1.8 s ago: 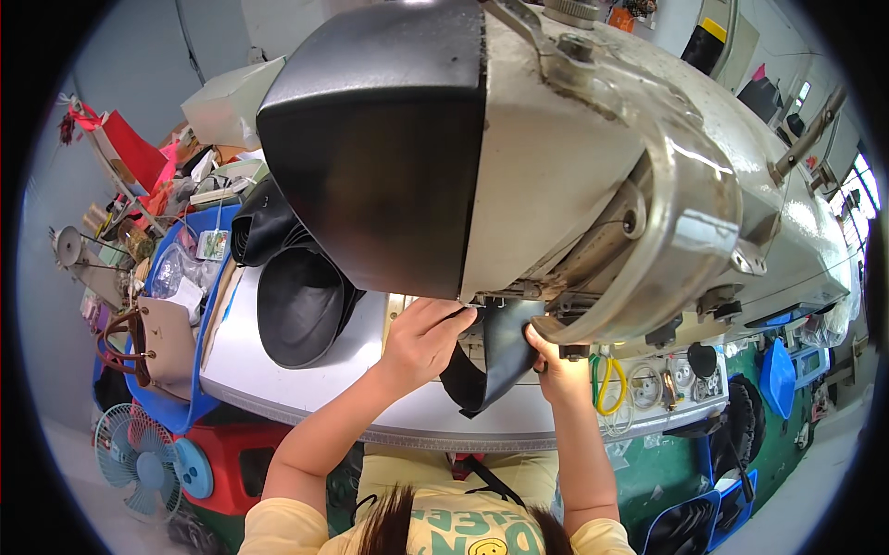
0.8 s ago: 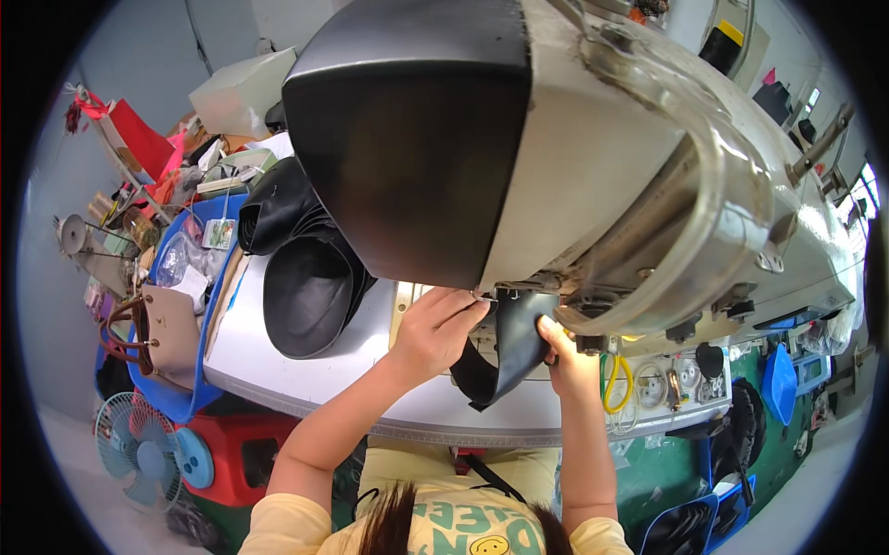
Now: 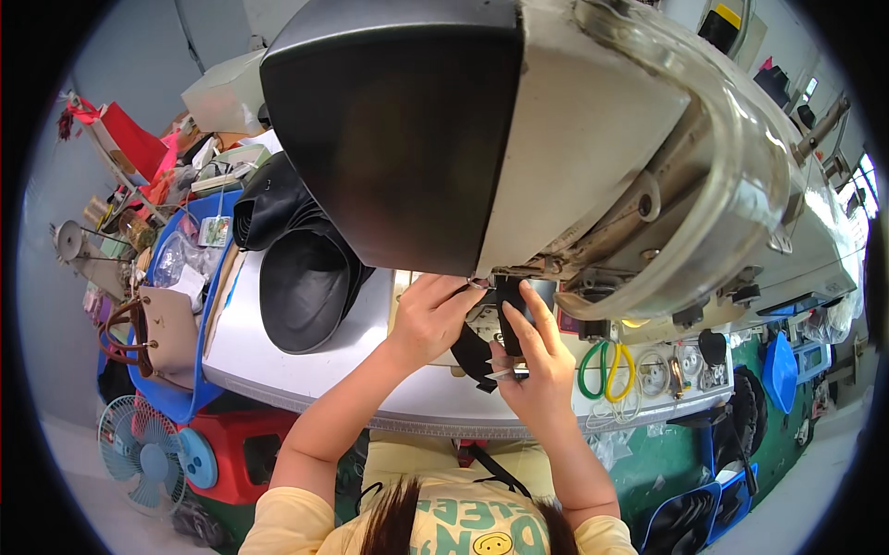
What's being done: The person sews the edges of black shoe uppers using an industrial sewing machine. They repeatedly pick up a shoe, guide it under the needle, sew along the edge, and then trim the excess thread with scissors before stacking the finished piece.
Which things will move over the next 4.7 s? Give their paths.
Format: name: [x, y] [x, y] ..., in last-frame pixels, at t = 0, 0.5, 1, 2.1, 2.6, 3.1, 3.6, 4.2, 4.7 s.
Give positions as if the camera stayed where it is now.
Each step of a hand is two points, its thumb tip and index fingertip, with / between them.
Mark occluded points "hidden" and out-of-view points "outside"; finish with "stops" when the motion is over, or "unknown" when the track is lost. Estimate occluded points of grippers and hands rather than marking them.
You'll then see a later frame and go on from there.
black leather shoe upper: [500, 322] [497, 317] [484, 299] [438, 308] [426, 310] [426, 309] [429, 303] [448, 314] [442, 327]
small metal thread snips: [506, 372] [542, 347] [537, 352] [487, 399] [513, 389] [522, 378] [475, 376] [493, 378] [505, 368]
left hand: [470, 296]/[477, 286] [478, 300]/[482, 289] [470, 311]/[469, 287] [404, 324]/[414, 294] [412, 336]/[412, 301] [421, 332]/[415, 299] [428, 321]/[420, 288] [374, 298]/[411, 293] [392, 356]/[406, 332]
right hand: [504, 348]/[507, 310] [538, 327]/[524, 293] [547, 344]/[534, 310] [492, 386]/[485, 354] [513, 380]/[500, 343] [521, 364]/[512, 324] [485, 350]/[477, 322] [502, 354]/[491, 317] [519, 355]/[497, 319]

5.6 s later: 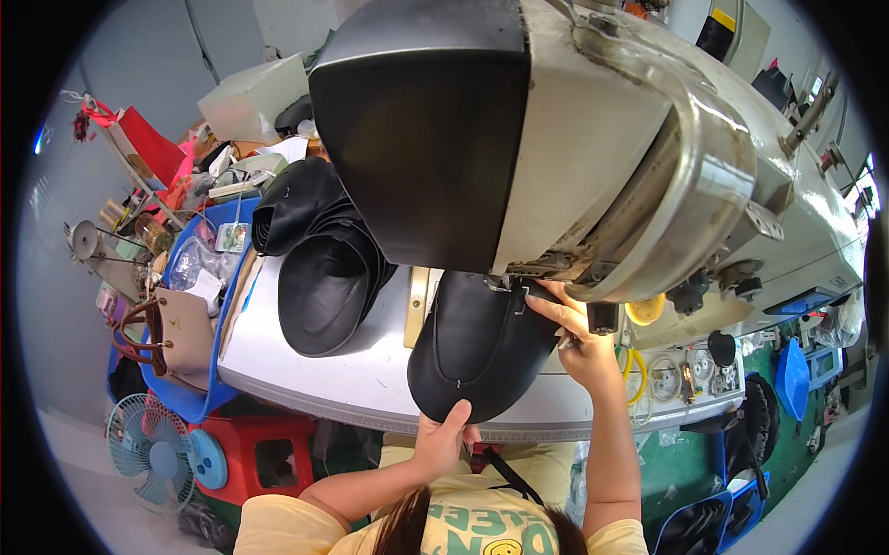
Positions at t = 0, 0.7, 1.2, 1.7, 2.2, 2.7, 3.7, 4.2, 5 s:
black leather shoe upper: [479, 340] [479, 335] [467, 316] [421, 322] [404, 355] [407, 359] [312, 300] stops
black leather shoe upper: [294, 203] [294, 203] [294, 203] [294, 203] [294, 203] [294, 203] [294, 203] [306, 194] [384, 315]
small metal thread snips: [568, 340] [573, 314] [555, 336] [458, 358] [410, 358] [421, 346] hidden hidden [602, 334]
left hand: [462, 403]/[470, 403] [486, 396]/[493, 404] [492, 338]/[507, 302] [392, 344]/[399, 332] [366, 368]/[377, 352] [371, 369]/[392, 355] [280, 284]/[278, 278] [278, 245]/[272, 240] [378, 407]/[378, 408]
right hand: [569, 333]/[530, 304] [554, 314]/[553, 313] [560, 331]/[546, 294] [447, 371]/[453, 341] [410, 365]/[418, 352] [415, 354]/[425, 343] [576, 294]/[608, 281] [583, 291]/[604, 292] [603, 332]/[602, 324]

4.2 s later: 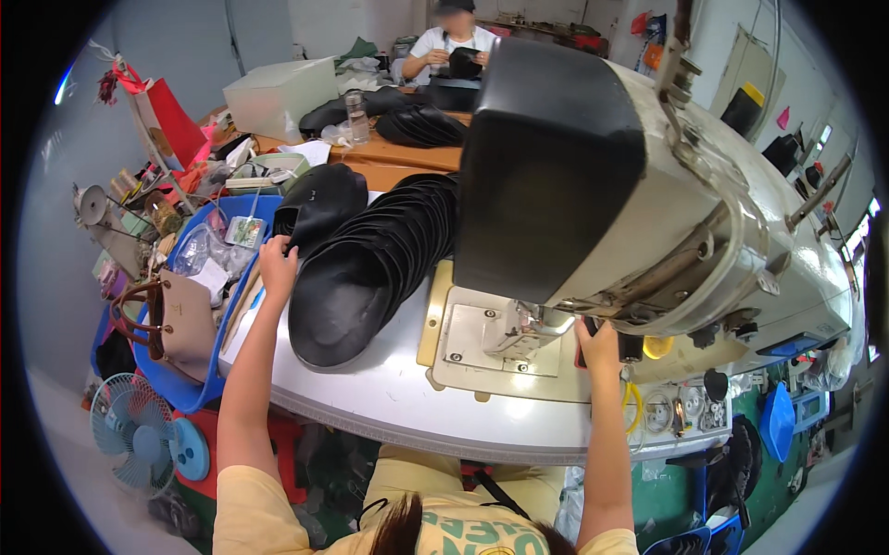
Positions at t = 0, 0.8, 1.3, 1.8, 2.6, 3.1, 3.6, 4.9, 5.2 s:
black leather shoe upper: [322, 205] [403, 332] [428, 364] [427, 388] [433, 390] [437, 392] [437, 393] [485, 375] [522, 368]
small metal thread snips: hidden [597, 362] [589, 379] [583, 378] [591, 377] [593, 375] [596, 375] [551, 376] hidden
left hand: [288, 252]/[282, 247] [388, 421]/[391, 421] [444, 450]/[448, 449] [354, 353]/[342, 331] [412, 416]/[424, 374] [439, 406]/[457, 390] [440, 400]/[454, 388] [459, 375]/[475, 359] [492, 347]/[507, 332]
right hand: [580, 322]/[599, 324] [598, 360]/[598, 353] [592, 375]/[593, 372] [589, 375]/[589, 372] [593, 375]/[595, 372] [597, 375]/[597, 372] [596, 373]/[596, 369] [511, 383]/[511, 361] [560, 339]/[568, 327]

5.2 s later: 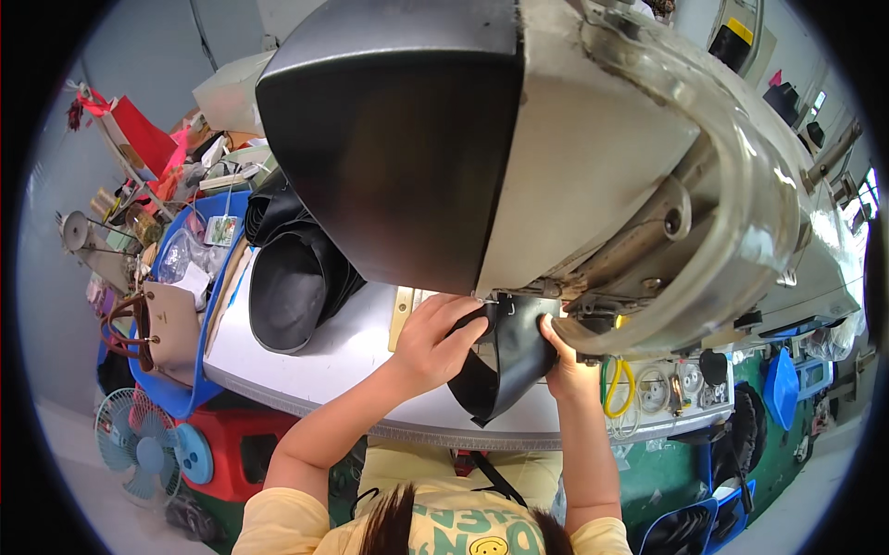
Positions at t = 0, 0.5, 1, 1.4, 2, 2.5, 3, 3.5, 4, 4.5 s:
black leather shoe upper: [503, 354] [505, 349] [505, 346] [496, 336] [497, 338] [488, 322] [460, 321] [445, 320] [440, 321] [429, 319]
small metal thread snips: hidden hidden hidden [515, 384] [527, 373] [564, 345] [493, 419] [482, 415] [505, 413] [524, 409]
left hand: [468, 331]/[482, 316] [469, 326]/[478, 314] [471, 318]/[478, 311] [464, 311]/[477, 305] [474, 317]/[477, 309] [477, 322]/[486, 310] [412, 304]/[435, 295] [407, 326]/[417, 300] [410, 343]/[415, 311] [414, 346]/[411, 314]
right hand: [544, 322]/[554, 307] [545, 312]/[562, 318] [550, 311]/[563, 310] [493, 356]/[516, 321] [512, 353]/[514, 315] [539, 326]/[537, 302] [500, 375]/[498, 355] [488, 392]/[482, 367] [503, 391]/[493, 367] [515, 371]/[507, 359]

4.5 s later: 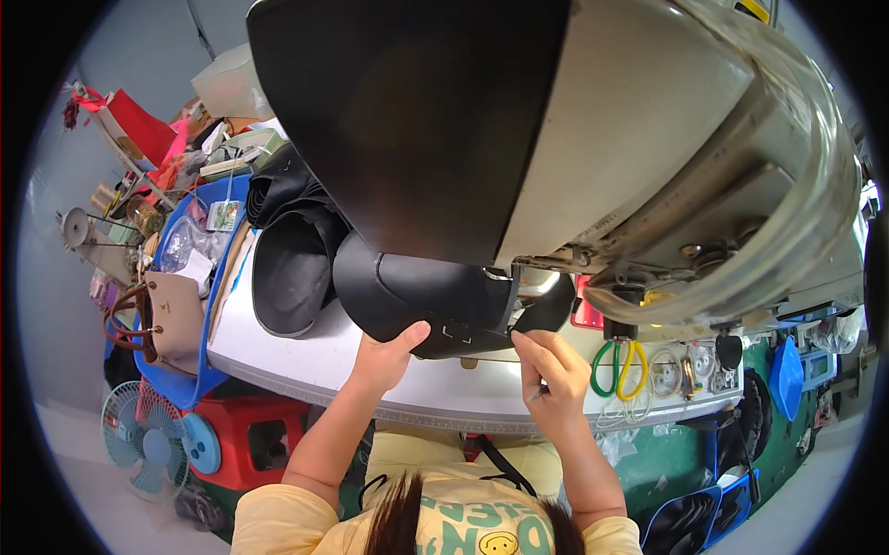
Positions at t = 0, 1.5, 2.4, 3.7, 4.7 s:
black leather shoe upper: [438, 298] [450, 315] [472, 335] [463, 265] [399, 326]
small metal thread snips: [538, 393] [514, 387] [564, 363] [565, 377] [405, 324]
left hand: [422, 328]/[419, 294] [381, 339]/[398, 306] [458, 404]/[458, 404] [449, 267]/[458, 247] [356, 343]/[364, 322]
right hand: [528, 353]/[520, 340] [520, 355]/[510, 318] [565, 337]/[542, 304] [547, 362]/[545, 344] [396, 327]/[413, 315]

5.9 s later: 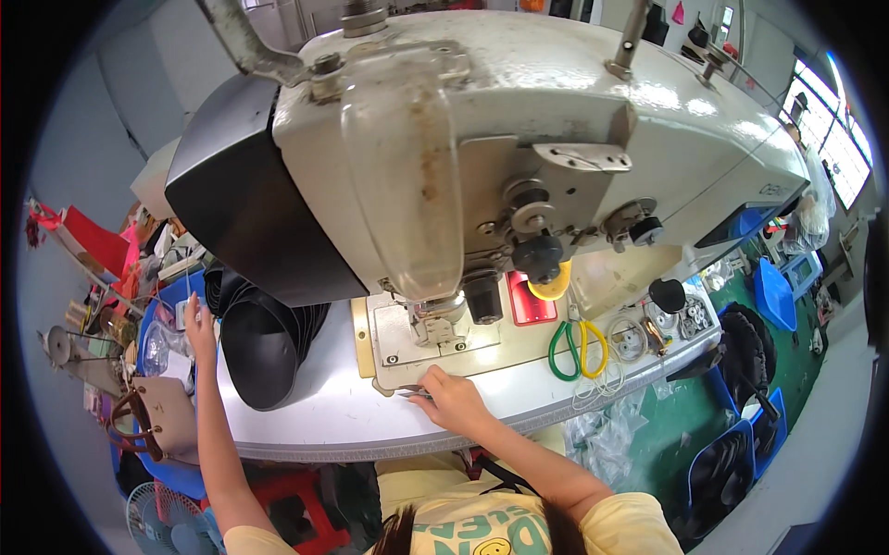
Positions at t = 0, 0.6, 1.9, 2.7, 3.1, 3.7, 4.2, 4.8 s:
black leather shoe upper: [219, 284] [217, 273] [389, 383] [409, 377] [466, 350] [461, 343] [461, 340] [446, 332]
small metal thread snips: [415, 393] [414, 390] [459, 360] [463, 355] [515, 307] [514, 303] [517, 304] [472, 365]
left hand: [206, 309]/[202, 297] [229, 314]/[222, 309] [421, 468]/[411, 470] [392, 397]/[396, 374] [422, 336]/[424, 319] [417, 321]/[416, 312] [412, 315]/[414, 308] [411, 322]/[412, 309]
right hand: [415, 400]/[429, 388] [413, 397]/[425, 385] [419, 382]/[419, 358] [433, 374]/[425, 354] [491, 305]/[492, 301] [489, 297]/[496, 299] [492, 295]/[493, 278] [450, 355]/[446, 317]

